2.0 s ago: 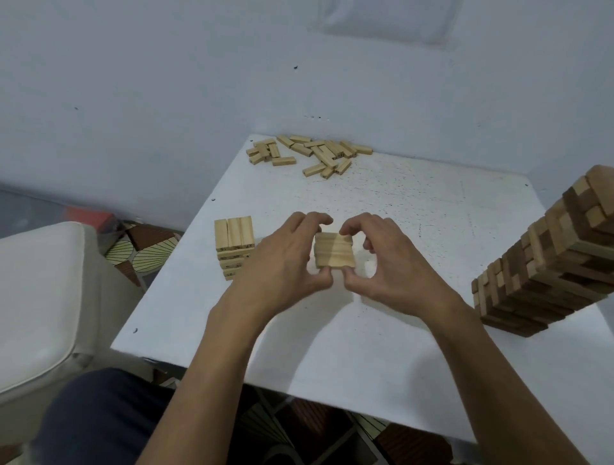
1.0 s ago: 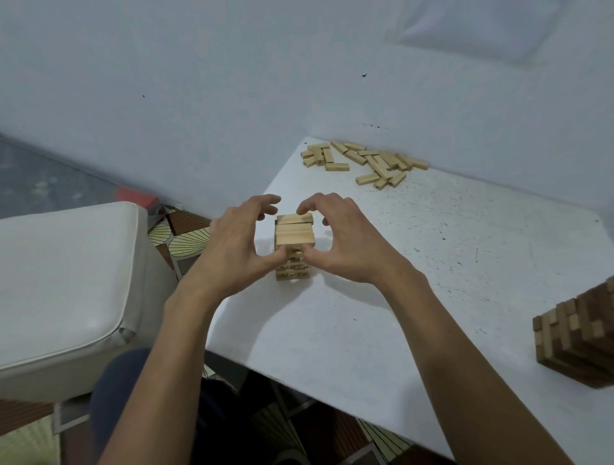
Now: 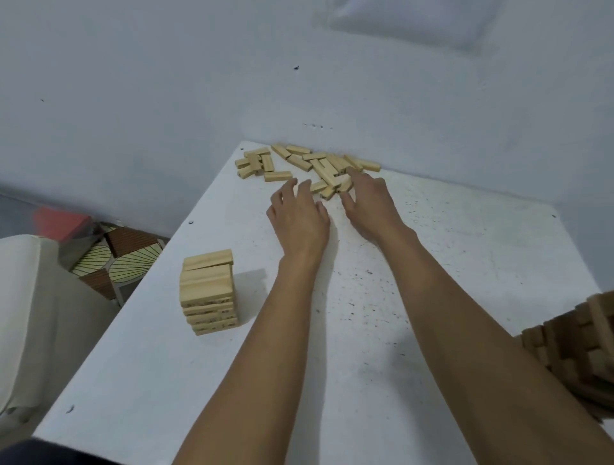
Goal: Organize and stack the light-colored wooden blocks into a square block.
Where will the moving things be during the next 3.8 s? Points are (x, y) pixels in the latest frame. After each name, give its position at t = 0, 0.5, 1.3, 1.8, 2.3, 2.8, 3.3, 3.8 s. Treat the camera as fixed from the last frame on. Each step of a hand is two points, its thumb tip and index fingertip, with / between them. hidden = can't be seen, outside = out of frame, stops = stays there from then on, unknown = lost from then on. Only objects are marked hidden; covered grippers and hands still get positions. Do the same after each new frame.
set of three light wooden blocks: (329, 189) (336, 193) (361, 267) (363, 345) (358, 347) (359, 348) (260, 308) (206, 264)
left hand: (316, 201)/(305, 179) (326, 192)/(320, 189) (340, 258)/(348, 254) (345, 350)/(351, 337) (347, 368)/(355, 325) (357, 374)/(364, 324) (261, 349)/(260, 272) (199, 290)/(193, 229)
right hand: (347, 191)/(345, 178) (348, 199)/(341, 194) (360, 276)/(357, 246) (362, 369)/(364, 340) (380, 369)/(369, 338) (366, 376)/(361, 349) (268, 340)/(264, 294) (216, 284)/(207, 251)

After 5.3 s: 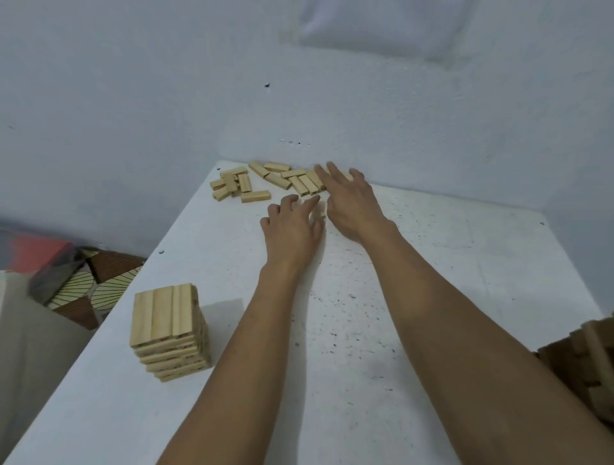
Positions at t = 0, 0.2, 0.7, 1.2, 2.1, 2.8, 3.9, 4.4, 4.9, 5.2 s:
set of three light wooden blocks: hidden hidden (330, 208) (343, 267) (338, 310) (341, 315) (341, 358) (258, 354) (154, 306) (160, 308)
left hand: (318, 214)/(314, 194) (317, 213)/(316, 202) (308, 229)/(310, 218) (325, 282)/(335, 272) (329, 316)/(331, 297) (346, 336)/(338, 314) (335, 386)/(341, 340) (255, 407)/(247, 329) (132, 355)/(121, 289) (137, 353)/(133, 290)
right hand: (332, 199)/(321, 165) (326, 200)/(316, 172) (336, 213)/(334, 203) (359, 272)/(358, 263) (355, 307)/(344, 295) (366, 320)/(350, 308) (354, 387)/(347, 351) (277, 391)/(258, 345) (174, 327)/(159, 287) (179, 326)/(162, 286)

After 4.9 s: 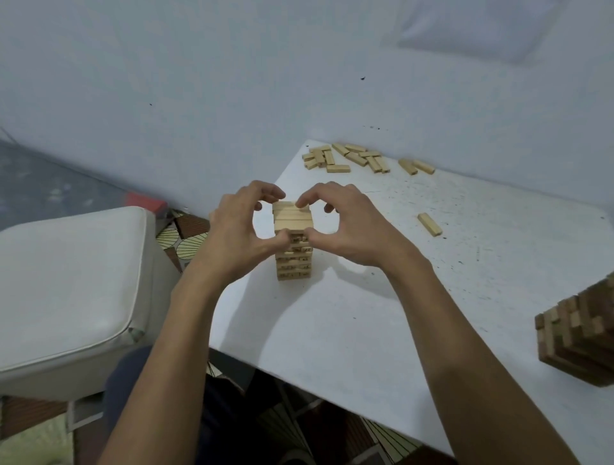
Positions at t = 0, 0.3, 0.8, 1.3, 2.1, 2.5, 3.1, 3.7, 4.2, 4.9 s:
set of three light wooden blocks: (415, 166) (415, 166) (415, 166) (415, 166) (407, 173) (403, 219) (412, 268) (420, 274) (415, 281) (421, 286)
left hand: (293, 233)/(285, 196) (294, 235)/(288, 201) (316, 223)/(317, 207) (397, 239)/(402, 233) (384, 218)/(390, 214) (383, 223)/(389, 210) (418, 283)/(411, 248) (416, 282)/(418, 254) (417, 304)/(413, 259) (423, 307)/(427, 262)
right hand: (306, 231)/(298, 204) (307, 233)/(298, 206) (353, 219)/(347, 200) (426, 223)/(419, 213) (412, 175)/(412, 166) (411, 219)/(407, 218) (429, 280)/(421, 252) (430, 289)/(423, 263) (433, 292)/(424, 276) (428, 309)/(428, 286)

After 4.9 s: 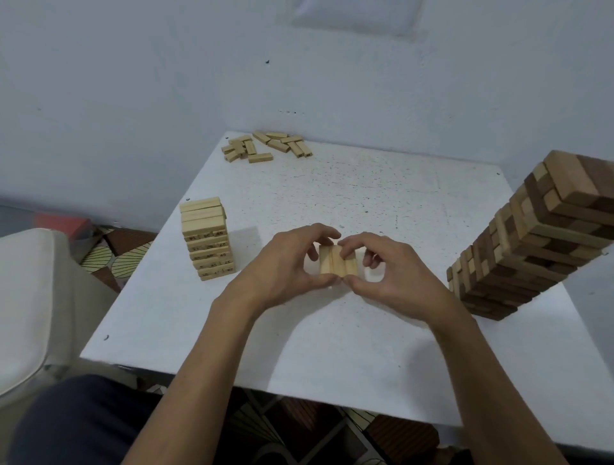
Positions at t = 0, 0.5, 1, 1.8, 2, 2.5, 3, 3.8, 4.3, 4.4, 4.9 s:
set of three light wooden blocks: (338, 260) (219, 211) (197, 205) (195, 210) stops
set of three light wooden blocks: (293, 148) (293, 148) (293, 148) (293, 148) (293, 148) (289, 144) (286, 153) (330, 256) (342, 265) stops
left hand: (340, 280)/(340, 236) (222, 231)/(211, 180) (193, 218)/(177, 180) (271, 198)/(271, 179) (303, 192)/(309, 179) (270, 178)/(263, 153) (269, 175)/(266, 155) (321, 260)/(332, 234) (335, 274)/(352, 244) (336, 273)/(348, 249) (335, 279)/(334, 253)
right hand: (343, 281)/(341, 258) (230, 229)/(219, 197) (199, 219)/(193, 192) (277, 183)/(271, 170) (311, 168)/(301, 156) (297, 161)/(293, 142) (290, 164)/(289, 149) (343, 269)/(334, 253) (343, 275)/(343, 249) (345, 273)/(343, 251) (345, 279)/(341, 257)

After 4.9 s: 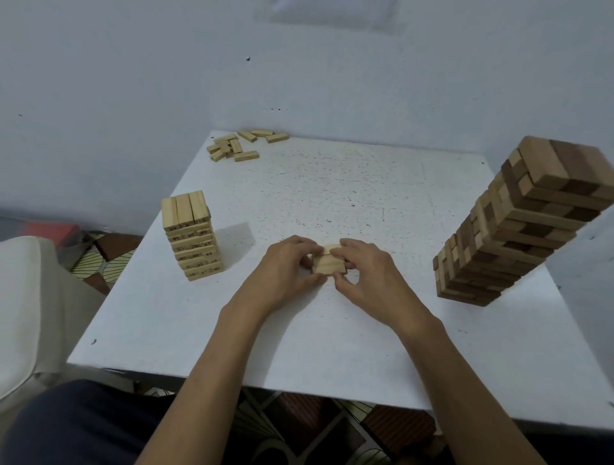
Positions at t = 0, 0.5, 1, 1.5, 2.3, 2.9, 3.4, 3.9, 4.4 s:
set of three light wooden blocks: (329, 261) (310, 256) (183, 200) (178, 205) stops
left hand: (325, 274)/(323, 249) (314, 274)/(309, 228) (186, 220)/(171, 174) (176, 221)/(165, 184) (141, 198)/(146, 183) (146, 200)/(148, 184) (148, 212)/(166, 194) (140, 221)/(162, 204) (148, 222)/(186, 213)
right hand: (334, 274)/(330, 252) (320, 271)/(310, 244) (200, 217)/(188, 187) (191, 216)/(184, 192) (195, 182)/(205, 173) (196, 187)/(206, 177) (183, 200)/(195, 194) (207, 199)/(202, 195) (206, 215)/(176, 217)

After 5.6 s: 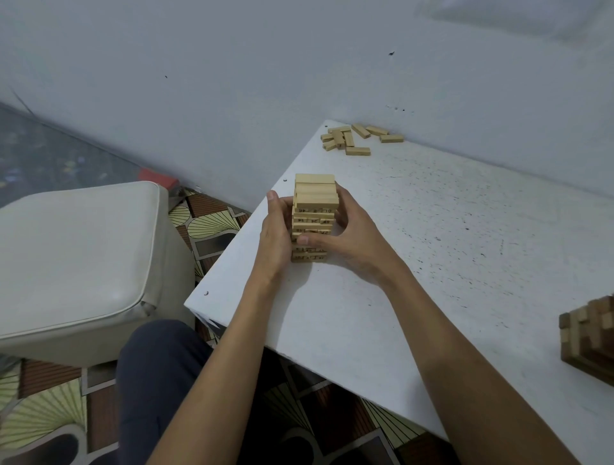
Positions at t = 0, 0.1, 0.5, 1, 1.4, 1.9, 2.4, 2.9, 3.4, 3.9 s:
left hand: (270, 191)/(310, 200) (270, 192)/(311, 201) (270, 190)/(309, 200) (273, 178)/(287, 170) (280, 195)/(318, 192) (281, 196)/(318, 193) (267, 162)/(284, 164) (330, 143)/(335, 127) (331, 148)/(329, 143) (323, 152)/(324, 148)
right hand: (292, 238)/(320, 181) (292, 238)/(319, 181) (291, 237)/(318, 181) (352, 175)/(334, 168) (344, 183)/(304, 186) (342, 185)/(302, 189) (385, 156)/(360, 162) (356, 150)/(351, 137) (348, 153)/(354, 152) (359, 157)/(358, 162)

